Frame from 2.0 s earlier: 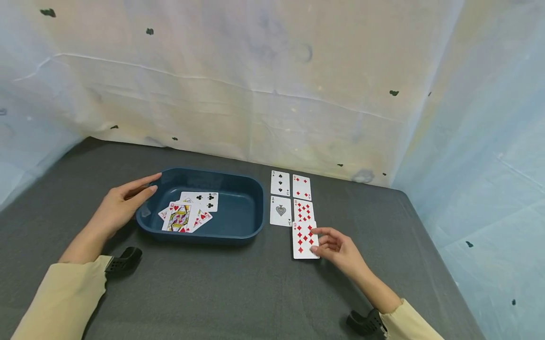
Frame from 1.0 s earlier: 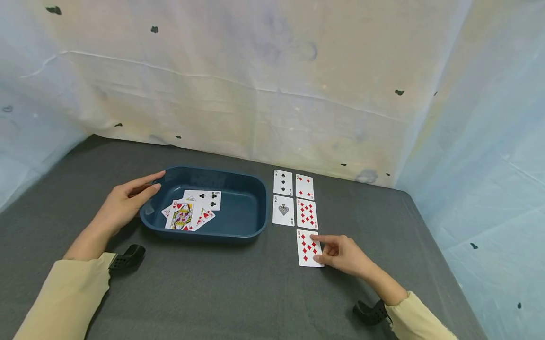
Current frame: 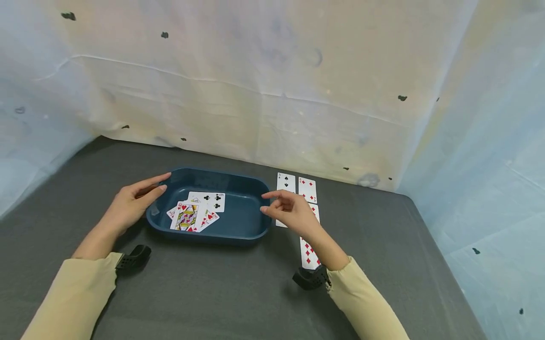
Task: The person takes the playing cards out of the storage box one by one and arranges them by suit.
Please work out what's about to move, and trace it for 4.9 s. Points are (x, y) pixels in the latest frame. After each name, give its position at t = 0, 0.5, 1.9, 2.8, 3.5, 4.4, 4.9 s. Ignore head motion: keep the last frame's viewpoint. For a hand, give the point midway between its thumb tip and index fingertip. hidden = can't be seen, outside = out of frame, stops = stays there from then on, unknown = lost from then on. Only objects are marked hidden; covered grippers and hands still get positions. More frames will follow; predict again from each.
queen of hearts card: (186, 216) (186, 216) (199, 218) (237, 203) (275, 187) (323, 185) (330, 191)
right hand: (259, 205) (218, 192) (197, 215) (235, 191) (272, 182) (322, 184) (330, 190)

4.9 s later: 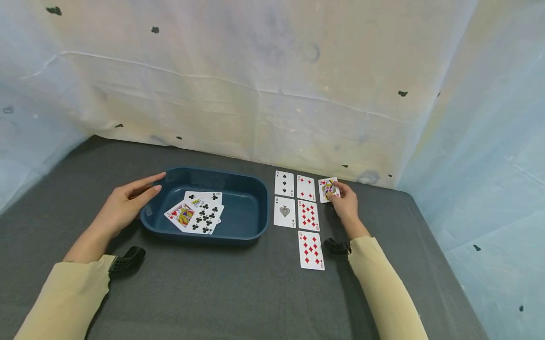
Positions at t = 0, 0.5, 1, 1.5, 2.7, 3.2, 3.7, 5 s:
jack of hearts card: (183, 215) (183, 215) (183, 215) (183, 215) (183, 215) (182, 217) (182, 217) (204, 200)
right hand: (329, 188) (326, 193) (309, 184) (277, 177) (186, 189) (177, 206) (179, 218) (207, 189)

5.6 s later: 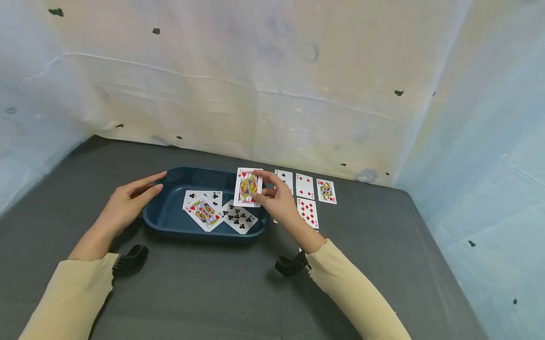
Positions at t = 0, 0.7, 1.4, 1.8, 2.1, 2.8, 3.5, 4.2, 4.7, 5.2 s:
jack of hearts card: (249, 187) (300, 201) (330, 217) stops
right hand: (249, 184) (301, 198) (330, 210) (331, 215) (326, 213) (317, 202) (262, 181) (207, 187) (195, 202) (198, 213)

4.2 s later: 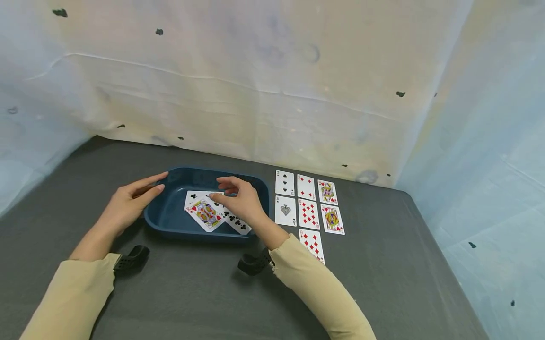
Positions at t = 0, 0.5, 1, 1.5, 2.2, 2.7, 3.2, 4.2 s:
king of hearts card: (206, 213) (205, 214) (203, 216) (196, 204) (230, 195) (278, 207) (313, 222) (339, 251)
right hand: (209, 188) (196, 202) (200, 214) (197, 200) (229, 189) (277, 203) (311, 221) (336, 248)

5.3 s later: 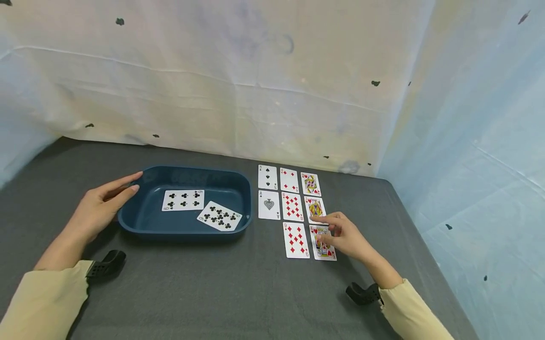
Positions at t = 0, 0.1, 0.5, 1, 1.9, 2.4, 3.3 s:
ten of clubs card: (220, 216) (220, 216) (220, 216) (220, 216) (213, 214) (209, 217) (212, 182)
right hand: (311, 229) (303, 223) (267, 199) (221, 191) (205, 214) (206, 210) (209, 183)

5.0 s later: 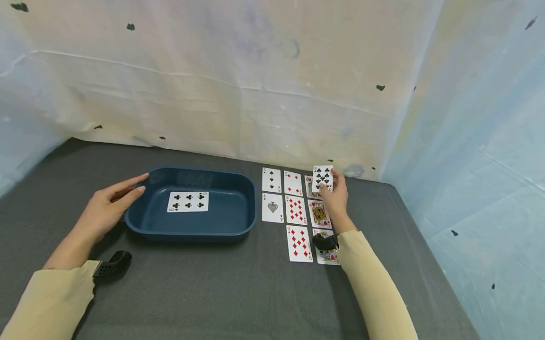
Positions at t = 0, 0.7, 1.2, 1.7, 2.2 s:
ten of clubs card: (323, 179) (336, 190) (335, 192) (332, 189) (332, 189)
right hand: (324, 176) (338, 188) (336, 192) (317, 179) (282, 171)

